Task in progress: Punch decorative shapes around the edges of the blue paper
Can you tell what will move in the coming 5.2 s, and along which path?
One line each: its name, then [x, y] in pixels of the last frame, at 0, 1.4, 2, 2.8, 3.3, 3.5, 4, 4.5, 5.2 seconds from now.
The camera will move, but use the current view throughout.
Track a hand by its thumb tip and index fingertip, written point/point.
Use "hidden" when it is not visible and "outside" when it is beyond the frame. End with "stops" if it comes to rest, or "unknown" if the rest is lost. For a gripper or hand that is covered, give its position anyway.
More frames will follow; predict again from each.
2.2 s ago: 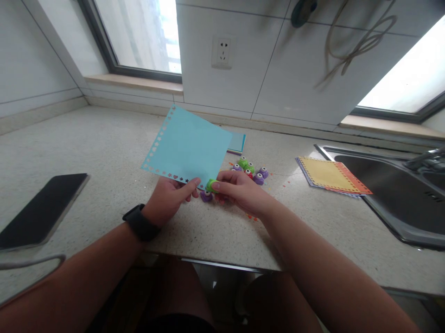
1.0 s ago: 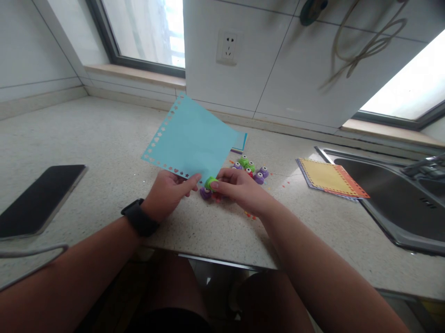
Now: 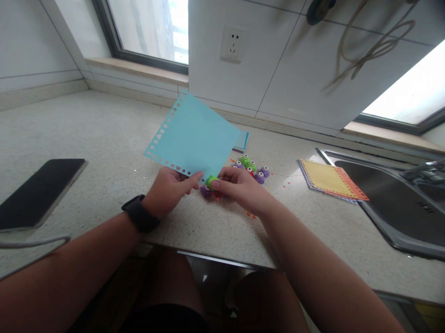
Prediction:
light blue paper sheet with punched edges: [194, 138] [196, 139] [194, 137] [206, 145] [215, 160] [218, 165] [216, 161] [214, 159] [218, 159]
green craft punch: [211, 183] [211, 184] [217, 182] [249, 169] [260, 164] [264, 162] [267, 167] [271, 167] [280, 166]
left hand: [203, 175]/[196, 187] [205, 177]/[197, 187] [205, 177]/[197, 183] [198, 173]/[194, 184] [200, 175]/[195, 186] [200, 174]/[198, 184] [196, 167]/[198, 174] [196, 166]/[201, 167] [199, 166]/[206, 168]
right hand: [208, 183]/[213, 188] [207, 185]/[215, 188] [213, 181]/[221, 184] [249, 155]/[250, 156] [261, 157]/[260, 158] [265, 156]/[264, 160] [269, 162]/[267, 170] [266, 150]/[262, 152] [240, 159]/[240, 167]

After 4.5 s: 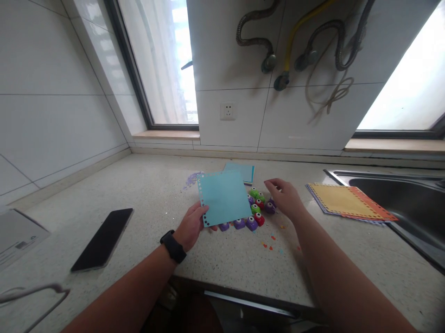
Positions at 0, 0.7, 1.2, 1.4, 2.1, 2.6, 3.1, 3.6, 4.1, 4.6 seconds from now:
light blue paper sheet with punched edges: [225, 198] [228, 198] [231, 198] [231, 197] [235, 193] [237, 192] [236, 192] [237, 191] [236, 192] [223, 187]
left hand: [212, 206]/[216, 205] [214, 206]/[219, 206] [221, 216]/[217, 225] [222, 216]/[216, 227] [216, 215]/[217, 225] [217, 216]/[218, 225] [218, 217]/[220, 226] [218, 218]/[220, 226] [217, 215]/[219, 225] [217, 209]/[214, 218]
right hand: [268, 184]/[266, 185] [245, 196]/[248, 202] [249, 193]/[250, 197] [249, 193]/[250, 196] [252, 190]/[253, 193] [252, 189]/[253, 193] [253, 189]/[254, 193] [253, 189]/[254, 193] [252, 189]/[253, 193] [256, 190]/[259, 198]

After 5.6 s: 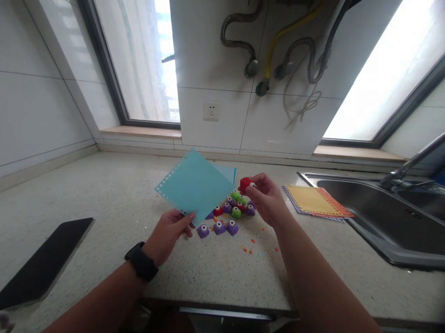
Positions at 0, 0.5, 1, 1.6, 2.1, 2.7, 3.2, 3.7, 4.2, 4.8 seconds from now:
light blue paper sheet with punched edges: [195, 186] [190, 186] [188, 186] [186, 187] [184, 193] [189, 190] [197, 188] [197, 189] [200, 207] [199, 207]
red craft punch: [245, 185] [246, 190] [245, 193] [242, 196] [239, 200] [235, 200] [222, 207] [208, 216] [205, 219] [203, 220]
right hand: [246, 189]/[252, 184] [239, 200]/[245, 185] [236, 206]/[243, 190] [233, 209]/[241, 192] [231, 214]/[236, 194] [228, 213]/[227, 197] [219, 213]/[217, 207] [207, 216]/[208, 221] [202, 216]/[207, 225] [201, 217]/[204, 225]

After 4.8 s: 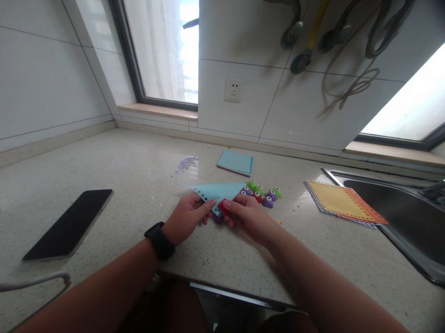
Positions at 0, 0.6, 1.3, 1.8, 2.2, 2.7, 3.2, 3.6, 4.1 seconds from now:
light blue paper sheet with punched edges: [217, 192] [218, 193] [218, 193] [218, 192] [217, 192] [217, 193] [216, 192] [216, 191] [218, 176]
red craft punch: [224, 206] [222, 207] [221, 207] [221, 208] [221, 208] [222, 209] [222, 209] [234, 200] [238, 223]
left hand: [216, 202]/[213, 209] [217, 201]/[212, 209] [218, 202]/[212, 209] [217, 202]/[212, 209] [217, 203]/[213, 208] [218, 205]/[214, 209] [217, 203]/[214, 209] [214, 201]/[210, 206] [206, 195]/[208, 199]
right hand: [221, 203]/[222, 211] [221, 203]/[222, 214] [219, 204]/[222, 214] [219, 204]/[222, 214] [219, 204]/[222, 214] [218, 207]/[222, 217] [218, 207]/[221, 213] [231, 194]/[235, 202] [234, 230]/[242, 234]

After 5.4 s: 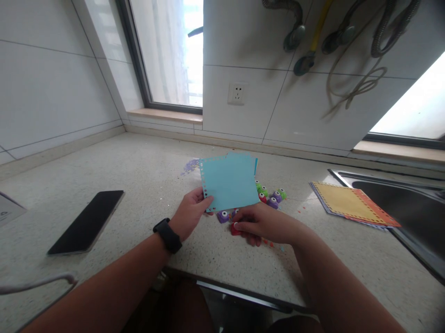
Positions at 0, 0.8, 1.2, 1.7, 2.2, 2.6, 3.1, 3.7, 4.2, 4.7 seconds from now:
light blue paper sheet with punched edges: [229, 183] [217, 169] [202, 165] [207, 166] [209, 168] [204, 168] [202, 174] [204, 174] [206, 172] [211, 171]
purple craft punch: [237, 214] [237, 214] [238, 215] [239, 204] [279, 170] [294, 177] [273, 187] [270, 187] [262, 187] [253, 190]
left hand: [217, 197]/[218, 192] [211, 190]/[210, 185] [205, 186]/[201, 185] [206, 187]/[204, 183] [210, 190]/[207, 186] [210, 191]/[206, 188] [213, 193]/[207, 190] [213, 194]/[207, 191] [214, 195]/[208, 191] [216, 195]/[211, 192]
right hand: [235, 227]/[235, 234] [248, 203]/[245, 203] [236, 218]/[235, 213] [238, 209]/[239, 204] [275, 175]/[282, 170] [277, 185]/[291, 172] [256, 198]/[267, 183] [256, 196]/[265, 182] [251, 195]/[254, 181] [245, 194]/[244, 191]

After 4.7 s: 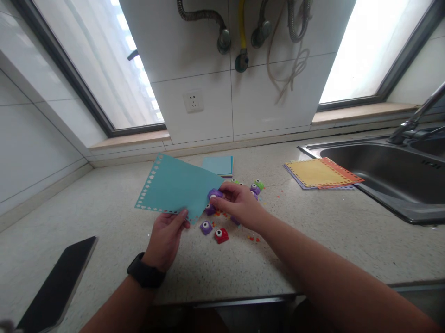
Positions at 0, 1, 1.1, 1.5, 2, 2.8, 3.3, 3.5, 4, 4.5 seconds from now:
light blue paper sheet with punched edges: [178, 187] [186, 184] [186, 186] [190, 196] [189, 197] [190, 201] stops
purple craft punch: [214, 196] [202, 213] stops
right hand: [209, 201]/[211, 198] [197, 212]/[204, 218] stops

